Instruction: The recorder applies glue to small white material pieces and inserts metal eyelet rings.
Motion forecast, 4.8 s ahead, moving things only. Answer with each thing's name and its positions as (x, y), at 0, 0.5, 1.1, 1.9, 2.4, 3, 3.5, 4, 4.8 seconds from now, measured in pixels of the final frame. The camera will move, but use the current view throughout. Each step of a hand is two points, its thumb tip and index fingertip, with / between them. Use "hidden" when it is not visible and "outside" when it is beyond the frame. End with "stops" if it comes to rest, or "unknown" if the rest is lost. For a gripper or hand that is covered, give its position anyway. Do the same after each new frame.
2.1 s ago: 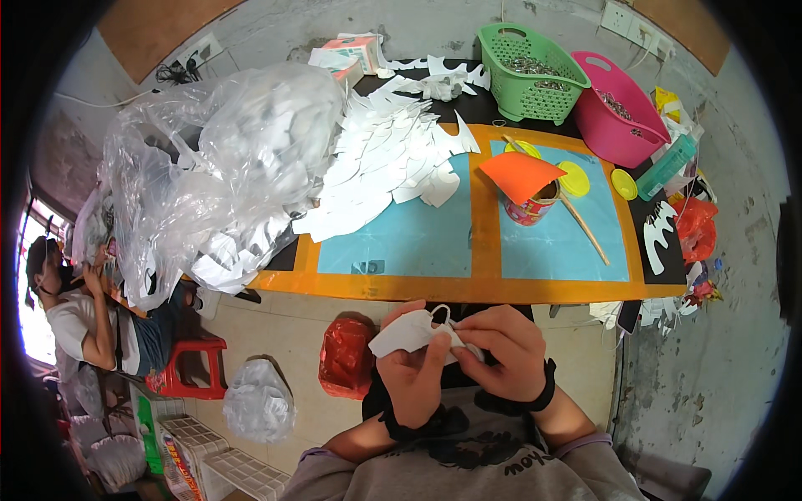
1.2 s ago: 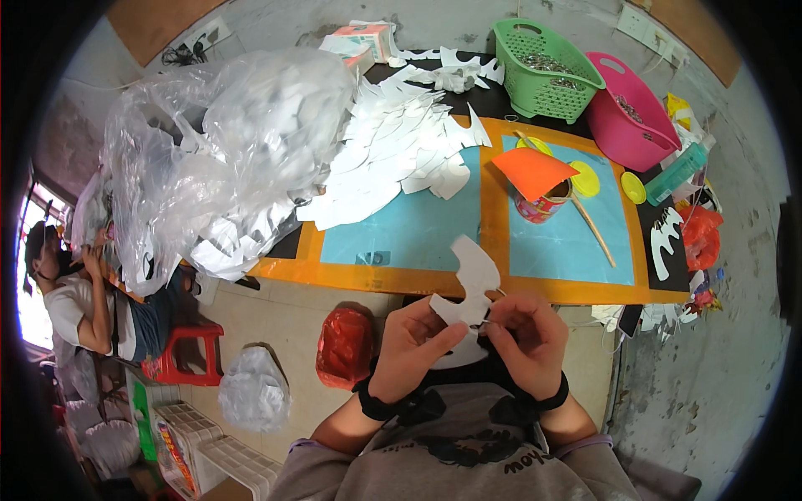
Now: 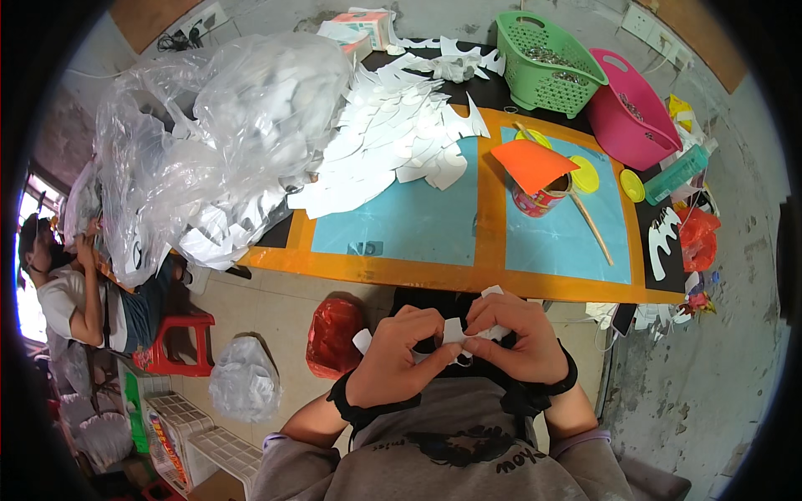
white notched material piece: (454, 332) (457, 343) (458, 350) (458, 344) (451, 360) (459, 346) (462, 339) (462, 336) (453, 329)
left hand: (455, 350)/(441, 347) (451, 354)/(441, 350) (452, 358)/(445, 352) (454, 357)/(445, 351) (453, 360)/(443, 362) (436, 337)/(443, 332) (451, 341)/(447, 345) (444, 336)/(445, 341) (452, 343)/(445, 338)
right hand: (466, 345)/(474, 337) (465, 345)/(461, 356) (467, 345)/(439, 349) (463, 351)/(458, 358) (460, 357)/(432, 361) (477, 347)/(466, 350) (470, 340)/(444, 342) (490, 327)/(462, 329) (469, 336)/(440, 323)

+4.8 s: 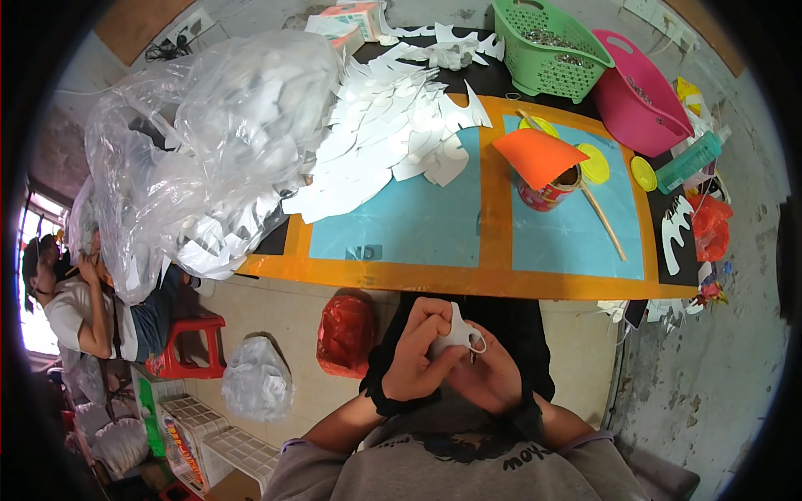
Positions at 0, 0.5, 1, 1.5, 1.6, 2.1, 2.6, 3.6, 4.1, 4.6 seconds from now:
white notched material piece: (457, 333) (466, 321) (464, 321) (462, 362) (456, 365) (454, 378) (477, 334) (460, 341) (467, 338) (447, 291)
left hand: (458, 347)/(449, 342) (457, 341)/(453, 311) (440, 353)/(434, 301) (440, 380)/(459, 334) (434, 381)/(454, 333) (429, 377)/(432, 307) (447, 355)/(455, 338) (435, 352)/(438, 336) (447, 392)/(437, 315) (390, 315)/(393, 299)
right hand: (474, 341)/(444, 328) (500, 316)/(476, 328) (507, 325)/(490, 335) (486, 378)/(515, 374) (482, 386)/(507, 382) (483, 395)/(501, 391) (484, 335)/(500, 310) (478, 348)/(480, 330) (498, 345)/(501, 340) (518, 305)/(516, 298)

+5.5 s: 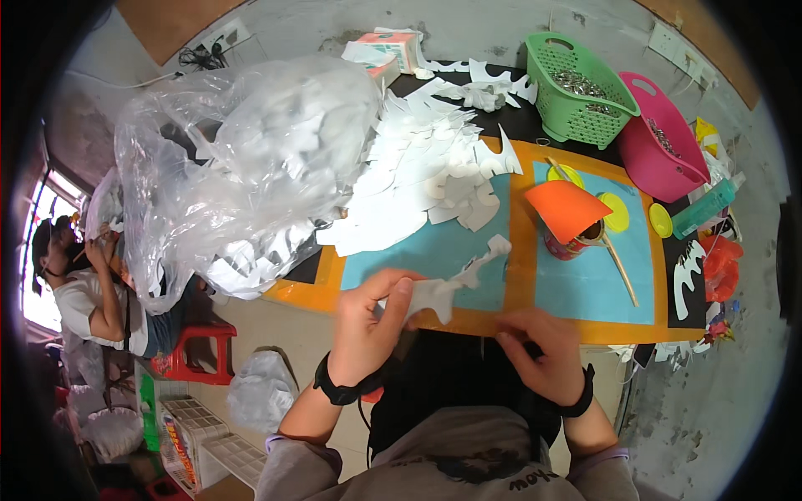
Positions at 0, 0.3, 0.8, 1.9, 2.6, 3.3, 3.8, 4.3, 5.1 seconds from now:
white notched material piece: (441, 288) (434, 266) (487, 288) (473, 329) stops
wooden glue brush: (608, 244) (603, 241) (624, 190) (700, 290) (703, 266) (693, 270) (693, 279) (706, 246) (679, 257)
orange cover sheet: (565, 208) (565, 208) (565, 208) (575, 209) (573, 212) (575, 212) (578, 213) (574, 209) (589, 208)
yellow plastic lid: (565, 175) (565, 175) (586, 129) (582, 169) stops
left hand: (407, 288)/(407, 280) (405, 307)/(413, 280) (480, 351)/(474, 311) (553, 264)/(581, 197) (557, 252)/(572, 178) (557, 251)/(574, 178) (562, 250)/(577, 181) (562, 245)/(572, 185) (544, 256)/(580, 206)
right hand: (506, 335)/(506, 327) (613, 292)/(619, 283) (637, 281)/(626, 264) (763, 336)/(732, 311) (700, 275)/(708, 261) (715, 271)/(720, 257) (729, 292)/(726, 282) (744, 316)/(733, 295) (712, 314)/(704, 299)

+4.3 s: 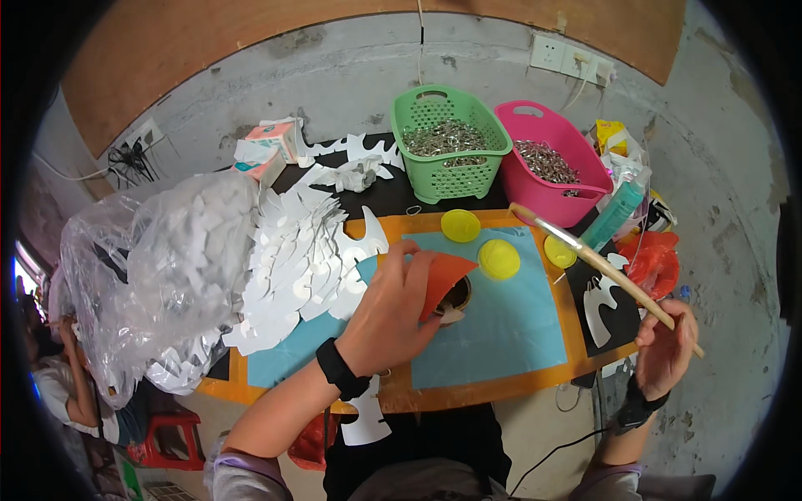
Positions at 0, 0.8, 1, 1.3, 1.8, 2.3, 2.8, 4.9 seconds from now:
white notched material piece: (366, 407) (366, 407) (366, 407) (378, 370) (384, 371) (386, 369) hidden (386, 364)
wooden glue brush: (608, 271) (583, 286) (584, 358) (499, 401) (483, 405) (482, 410) (492, 404) (609, 302)
left hand: (438, 315)/(433, 255) (412, 333)/(436, 279) (352, 386)/(358, 334) (386, 444)/(368, 402) (389, 442)/(371, 408) (390, 443)/(373, 409) unknown
right hand: (680, 325)/(660, 308) (641, 331)/(625, 321) (626, 368)/(617, 367) (538, 388)/(538, 389) (508, 403)/(517, 396) (507, 409)/(518, 402) (519, 405)/(528, 397) (632, 383)/(630, 359)

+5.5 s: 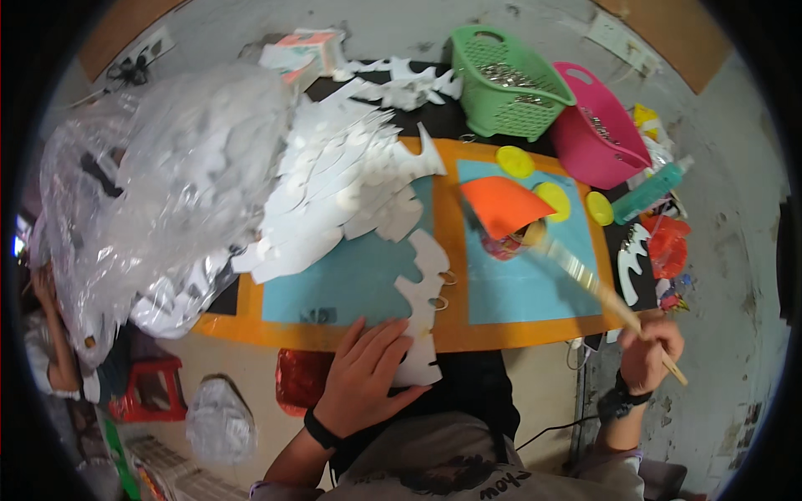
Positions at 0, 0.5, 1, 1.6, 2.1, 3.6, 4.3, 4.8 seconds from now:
white notched material piece: (422, 301) (421, 302) (427, 301) (417, 303) (417, 303) (404, 300) (393, 300) (371, 303)
wooden glue brush: (608, 298) (536, 359) (574, 338) (572, 239) (532, 223) (537, 236) stops
oval metal ring: hidden hidden hidden hidden hidden hidden (612, 120) (497, 292)
left hand: (419, 383)/(405, 343) (422, 386)/(408, 345) (426, 385)/(413, 344) (419, 383)/(402, 345) (418, 384)/(402, 344) (347, 349)/(358, 324) (339, 327)/(360, 309) (326, 324)/(346, 305)
right hand: (652, 348)/(641, 331) (555, 362)/(555, 359) (613, 359)/(609, 352) (573, 264)/(568, 242) (543, 244)/(532, 225) (591, 148)/(572, 138) (608, 119)/(607, 122) (511, 310)/(508, 302)

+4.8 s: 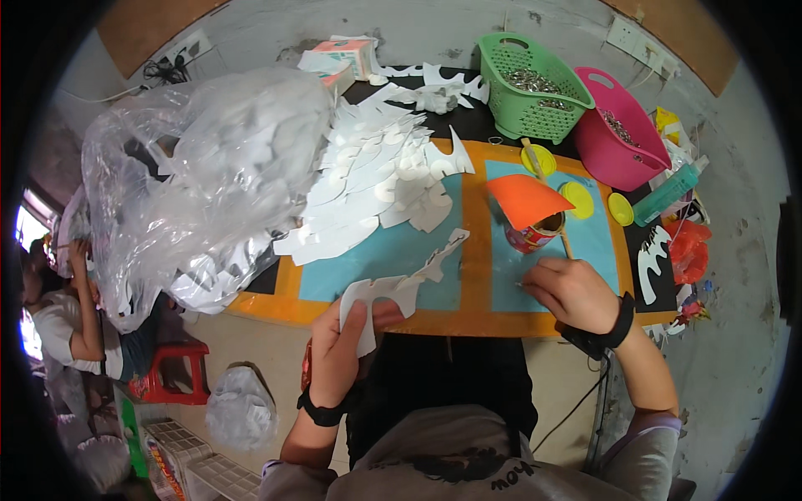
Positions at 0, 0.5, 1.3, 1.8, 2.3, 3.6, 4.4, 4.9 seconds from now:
white notched material piece: (401, 288) (359, 272) (431, 295) (431, 290) (432, 292) (404, 364) (387, 357) (380, 355)
oval metal ring: (520, 284) (536, 271) (461, 316) (445, 319) (452, 318) (428, 362) (419, 359) (417, 349)
left hand: (357, 305)/(377, 290) (361, 308)/(356, 274) (446, 377)/(433, 335) (438, 350)/(428, 326) (437, 339)/(414, 317) (412, 370)/(402, 367) (406, 370)/(395, 365) (408, 372)/(391, 348)
right hand: (532, 302)/(530, 294) (544, 274)/(538, 264) (471, 311)/(470, 315) (455, 312)/(464, 322) (465, 316)/(467, 309) (443, 358)/(439, 343) (433, 367)/(433, 354) (421, 360)/(423, 350)

